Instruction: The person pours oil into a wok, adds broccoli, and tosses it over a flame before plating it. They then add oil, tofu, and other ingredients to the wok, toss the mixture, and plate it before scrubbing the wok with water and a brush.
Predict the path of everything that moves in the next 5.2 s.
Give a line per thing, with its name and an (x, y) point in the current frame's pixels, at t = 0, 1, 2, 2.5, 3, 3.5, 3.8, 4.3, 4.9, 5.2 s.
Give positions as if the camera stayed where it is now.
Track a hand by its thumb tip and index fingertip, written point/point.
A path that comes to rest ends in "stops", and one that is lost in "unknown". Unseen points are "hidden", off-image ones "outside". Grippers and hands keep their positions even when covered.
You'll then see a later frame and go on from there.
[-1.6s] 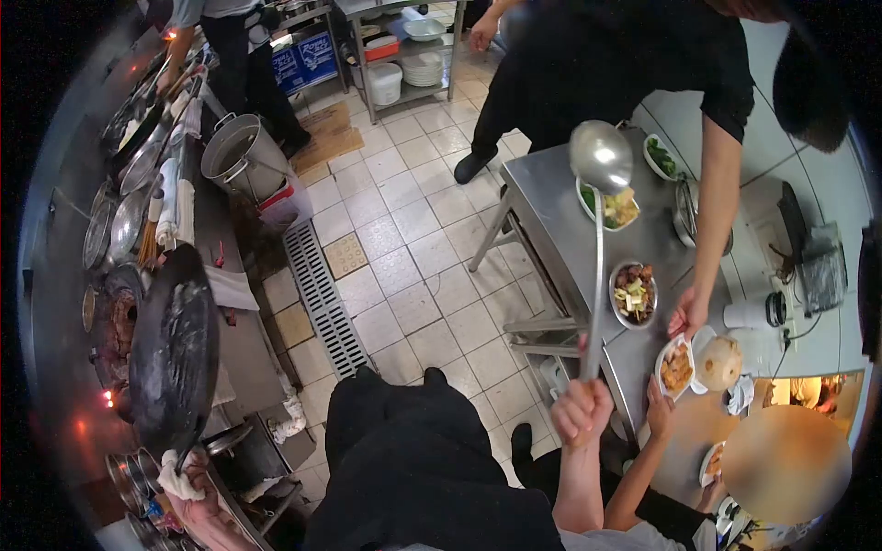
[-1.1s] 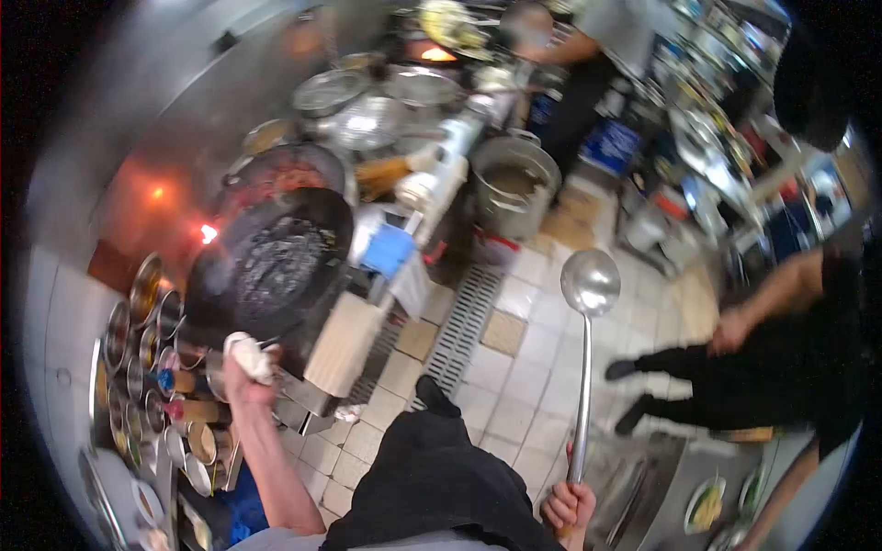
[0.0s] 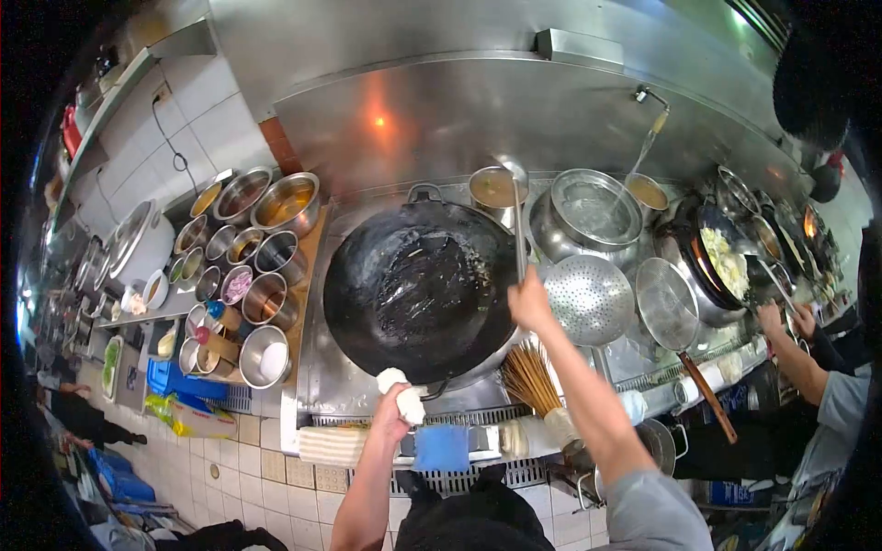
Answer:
long steel ladle: (520, 234) (598, 279) (608, 254) (573, 314) (610, 251) (598, 317) (607, 269) (598, 288) (561, 376) (595, 379)
white folded cloth: (402, 395) (377, 530) (510, 475) (510, 473) (484, 481) (393, 520) (368, 535) (364, 550) hidden hidden
left hand: (404, 385)/(406, 383) (391, 535)/(383, 529) (513, 480)/(513, 472) (510, 481)/(509, 464) (490, 492)/(481, 474) (399, 515)/(395, 512) (383, 532)/(377, 528) (383, 549)/(376, 546) outside/(365, 549) outside
right hand: (514, 285)/(525, 276) (623, 332)/(606, 318) (622, 294)/(622, 299) (637, 386)/(618, 372) (616, 288)/(615, 287) (648, 384)/(631, 366) (611, 335)/(609, 314) (625, 344)/(624, 351) (557, 483)/(579, 436) (601, 462)/(615, 425)

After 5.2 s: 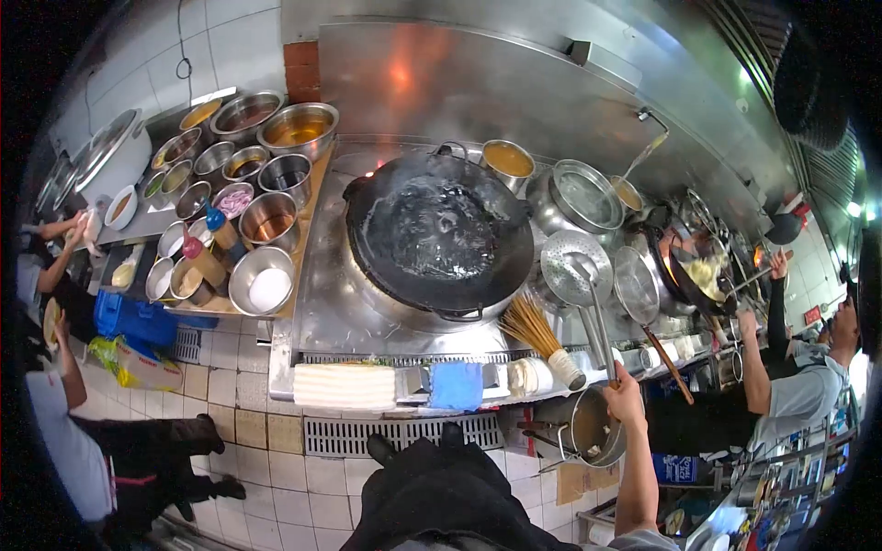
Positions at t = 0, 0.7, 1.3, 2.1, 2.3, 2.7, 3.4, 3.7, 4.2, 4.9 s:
bamboo wok brush: (542, 339) (542, 339) (542, 339) (543, 338) (547, 339) (476, 284) (412, 237) (461, 198) (457, 199) (442, 261)
white folded cloth: hidden hidden hidden (335, 500) (344, 501) (337, 524) (343, 519) (342, 492) (350, 486) (350, 490)
left hand: (362, 525)/(354, 520) (358, 533)/(346, 529) (349, 536)/(334, 533) (343, 504)/(324, 496) (353, 504)/(340, 498) (344, 519)/(334, 514) (349, 516)/(341, 511) (348, 486)/(337, 480) (356, 482)/(342, 476) (359, 485)/(337, 476)
right hand: (610, 390)/(617, 361) (587, 452)/(583, 449) (565, 475)/(559, 474) (575, 381)/(592, 358) (569, 368)/(572, 353) (515, 292)/(512, 270) (441, 263)/(445, 241) (474, 209)/(481, 207) (476, 213)/(481, 211) (479, 286)/(482, 269)

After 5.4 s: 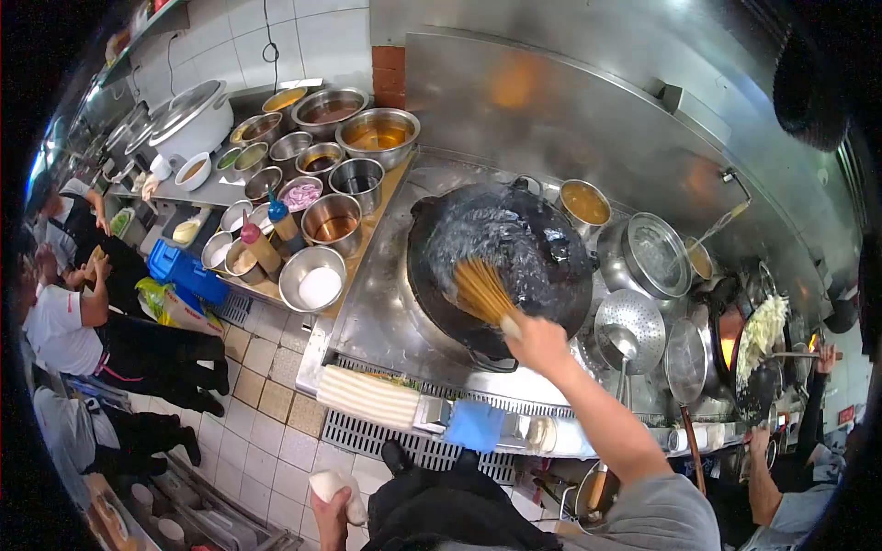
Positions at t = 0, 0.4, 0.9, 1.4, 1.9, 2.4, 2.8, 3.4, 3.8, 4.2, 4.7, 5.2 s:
bamboo wok brush: (489, 299) (500, 250) (567, 277) (458, 246) (457, 265) (489, 284) (495, 246) (472, 274) (493, 232) (468, 226) (499, 259) (489, 240)
white folded cloth: (336, 492) (331, 480) (323, 484) (339, 469) (335, 465) (343, 458) (342, 460) (347, 461) (341, 462) (317, 461) (332, 443) (332, 460)
left hand: (345, 491)/(334, 478) (341, 482)/(327, 465) (331, 481)/(321, 470) (349, 470)/(338, 456) (344, 465)/(335, 453) (354, 458)/(343, 443) (352, 462)/(343, 449) (357, 462)/(347, 448) (353, 463)/(342, 451) (328, 464)/(322, 453) (340, 442)/(330, 426) (349, 464)/(341, 450)
right hand: (512, 337)/(516, 318) (516, 273)/(521, 271) (590, 309)/(587, 290) (472, 281)/(483, 270) (482, 304)/(490, 282) (510, 326)/(514, 300) (511, 277)/(517, 268) (497, 314)/(503, 290) (506, 265)/(518, 255) (479, 251)/(486, 247) (522, 263)/(530, 256) (503, 267)/(514, 261)

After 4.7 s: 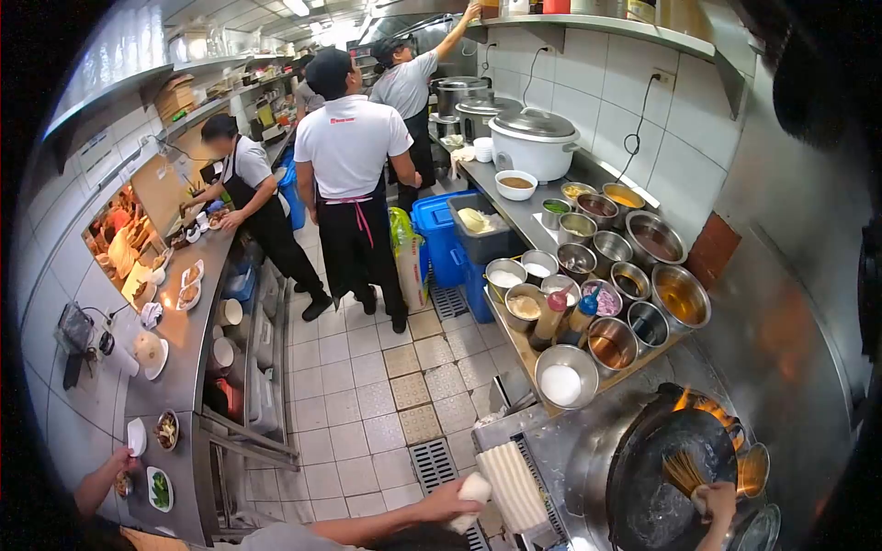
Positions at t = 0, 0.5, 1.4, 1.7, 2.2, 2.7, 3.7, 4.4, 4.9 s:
long steel ladle: outside outside outside outside outside outside outside outside (772, 550)
bamboo wok brush: (688, 479) (692, 462) (721, 475) (649, 530) outside outside outside outside outside
white folded cloth: (471, 499) (463, 512) (485, 536) (576, 544) (611, 539) (595, 536) (584, 543) (612, 528) (458, 549)
left hand: (481, 506)/(481, 486) (472, 526)/(474, 510) (489, 542)/(493, 528) (590, 540)/(589, 537) (627, 528)/(627, 536) (605, 536)/(605, 535) (588, 549)/(604, 526) (624, 525)/(623, 526) (468, 549)/(465, 541)
right hand: (699, 496)/(705, 494) (690, 490)/(697, 490) (722, 507)/(722, 508) outside outside outside outside outside unknown

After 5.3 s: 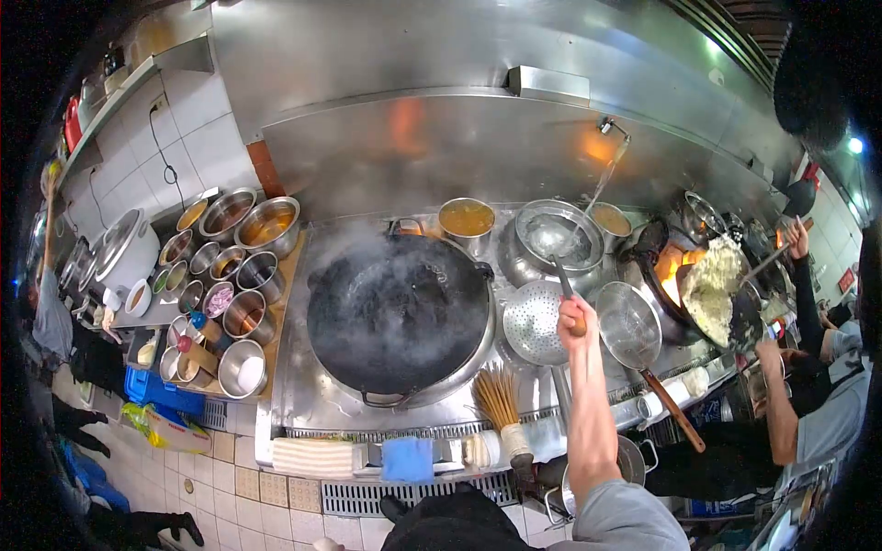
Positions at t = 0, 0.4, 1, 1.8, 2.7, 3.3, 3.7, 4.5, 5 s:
long steel ladle: (562, 275) (544, 337) (546, 407) (548, 417) stops
bamboo wok brush: (504, 415) (504, 415) (504, 415) (435, 353) (386, 359) (400, 271) (431, 299) (450, 304) (409, 351)
white folded cloth: (327, 544) (331, 541) (330, 549) outside outside (293, 528) (300, 528) (322, 509) (338, 492)
left hand: (346, 541)/(338, 534) (338, 539)/(323, 537) (340, 550)/(323, 548) outside outside (302, 524)/(287, 519) (305, 522)/(293, 516) (328, 504)/(316, 497) (346, 487)/(334, 477)
right hand: (574, 296)/(573, 297) (572, 393)/(548, 379) (540, 483)/(546, 461) (452, 389)/(454, 363) (395, 381)/(398, 362) (400, 287)/(412, 279) (437, 310)/(446, 300) (469, 319)/(462, 299) (427, 361)/(430, 345)

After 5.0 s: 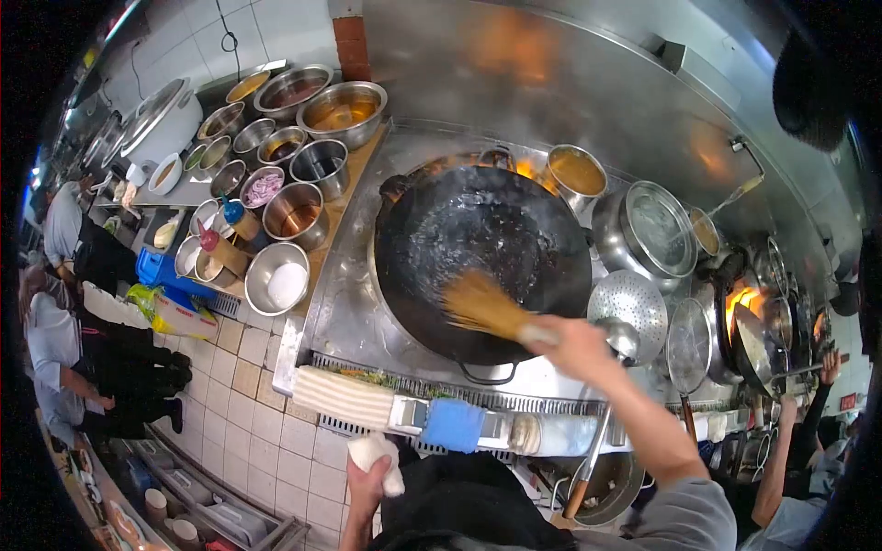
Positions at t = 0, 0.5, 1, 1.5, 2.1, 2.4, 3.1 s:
large black wok: (482, 266) (482, 266) (493, 265) (484, 292) (525, 310) (503, 300) (510, 278)
bamboo wok brush: (496, 310) (495, 292) (500, 309) (555, 354) (531, 307) (599, 385) (571, 402)
white folded cloth: (375, 459) (462, 387) (474, 372) (427, 397) (434, 451) (411, 402) (451, 407)
left hand: (386, 456)/(372, 438) (448, 368)/(468, 374) (482, 355)/(484, 356) (437, 392)/(432, 376) (446, 453)/(421, 423) (422, 399)/(414, 381) (463, 403)/(441, 387)
right hand: (533, 344)/(537, 322) (533, 332)/(533, 309) (548, 339)/(546, 327) (574, 434)/(584, 411) (544, 411)/(564, 382) (607, 445)/(617, 428) (569, 484)/(591, 463)

